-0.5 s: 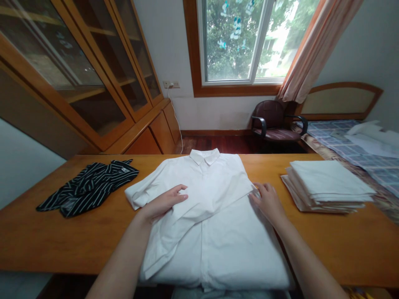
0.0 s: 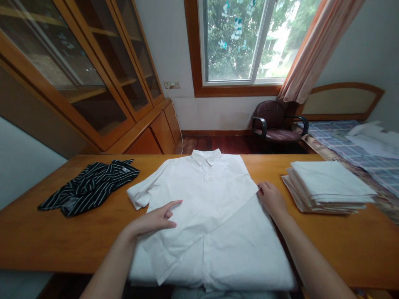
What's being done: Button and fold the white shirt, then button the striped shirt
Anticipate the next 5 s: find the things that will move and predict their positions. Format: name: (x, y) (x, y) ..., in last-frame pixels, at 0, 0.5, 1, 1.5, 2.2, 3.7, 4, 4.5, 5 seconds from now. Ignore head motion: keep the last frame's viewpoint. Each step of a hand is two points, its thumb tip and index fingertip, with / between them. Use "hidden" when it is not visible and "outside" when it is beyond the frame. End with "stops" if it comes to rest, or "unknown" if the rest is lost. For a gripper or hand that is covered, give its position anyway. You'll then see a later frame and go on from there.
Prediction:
left hand: (176, 225)/(180, 203) (175, 243)/(185, 211) (168, 255)/(187, 223) (165, 254)/(183, 230) (218, 211)/(220, 196) (220, 208)/(223, 193) (214, 215)/(219, 200) (174, 222)/(172, 203) (166, 237)/(172, 211)
right hand: (260, 189)/(257, 188) (264, 187)/(260, 184) (261, 186)/(252, 179) (240, 189)/(242, 177) (230, 173)/(233, 165) unknown

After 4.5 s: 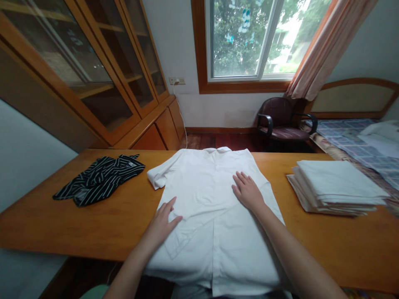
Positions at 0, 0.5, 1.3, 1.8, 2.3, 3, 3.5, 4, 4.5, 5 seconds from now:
left hand: (178, 216)/(176, 198) (171, 230)/(176, 205) (219, 214)/(224, 199) unknown
right hand: (234, 186)/(233, 176) (234, 187)/(233, 176) (224, 185)/(223, 174) (242, 172)/(245, 164) (227, 179)/(229, 168) (252, 161)/(258, 156) (234, 172)/(231, 164) (220, 192)/(215, 179) (245, 170)/(247, 162) (227, 190)/(226, 179)

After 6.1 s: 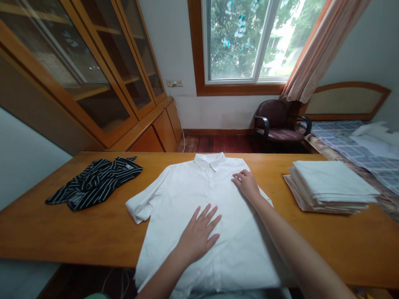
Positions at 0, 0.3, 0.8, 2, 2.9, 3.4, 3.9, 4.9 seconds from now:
left hand: (217, 235)/(222, 216) (217, 236)/(223, 216) (217, 234)/(223, 215) (218, 234)/(223, 215) (219, 224)/(224, 208) (215, 221)/(221, 210) (153, 198)/(141, 193) (134, 177)/(127, 174)
right hand: (234, 179)/(233, 177) (233, 174)/(232, 177) (257, 164)/(271, 158) (240, 183)/(238, 174) (242, 184)/(241, 174) (226, 192)/(224, 181) (229, 190)/(228, 180) (230, 190)/(227, 180)

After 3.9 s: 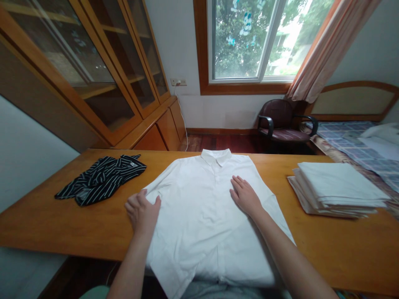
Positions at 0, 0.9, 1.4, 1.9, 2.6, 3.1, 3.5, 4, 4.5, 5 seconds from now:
left hand: (157, 196)/(145, 190) (138, 175)/(131, 172) unknown
right hand: (232, 190)/(230, 180) (232, 190)/(230, 180) (232, 190)/(230, 180) (232, 190)/(231, 181) (232, 189)/(230, 181) (232, 190)/(230, 181) (234, 189)/(230, 181) (237, 187)/(233, 187) (234, 210)/(231, 198) (229, 200)/(224, 199)

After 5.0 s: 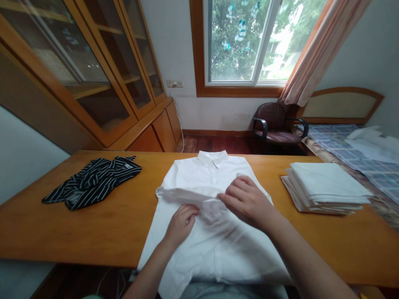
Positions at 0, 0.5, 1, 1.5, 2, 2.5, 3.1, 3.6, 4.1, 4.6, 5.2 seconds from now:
left hand: (191, 215)/(199, 217) (157, 201)/(157, 197) (183, 196)/(187, 195) (191, 196)/(192, 187) (192, 194)/(196, 190) (191, 220)/(197, 217) (184, 204)/(190, 197) (164, 193)/(168, 183) (158, 199)/(168, 189) (179, 180)/(181, 173) (185, 173)/(183, 166)
right hand: (226, 200)/(221, 199) (232, 202)/(231, 204) (234, 197)/(233, 192) (231, 182)/(230, 178) (219, 204)/(219, 209) (231, 203)/(238, 209) (249, 200)/(251, 203) (250, 202)/(254, 208) (256, 215)/(252, 211) (249, 215)/(249, 209) (253, 213)/(251, 207)

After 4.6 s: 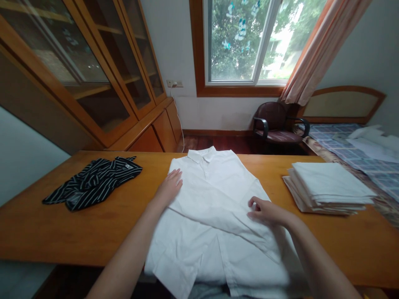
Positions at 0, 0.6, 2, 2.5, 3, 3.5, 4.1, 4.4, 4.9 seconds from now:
white shirt: (214, 215) (213, 214) (209, 216) (209, 214) (208, 213) stops
left hand: (180, 181)/(182, 173) (186, 173)/(184, 166) (181, 171)/(178, 164) (195, 183)/(198, 176) (192, 181)/(194, 172) (189, 177)/(191, 169) (191, 178)/(193, 170) (208, 189)/(211, 178) (209, 192)/(213, 182)
right hand: (251, 215)/(250, 209) (254, 213)/(252, 208) (245, 214)/(248, 212) (246, 213)/(249, 214) (254, 188)/(253, 188) (257, 211)/(257, 190) (259, 220)/(250, 197) (217, 227)/(212, 208) (224, 235)/(214, 224)

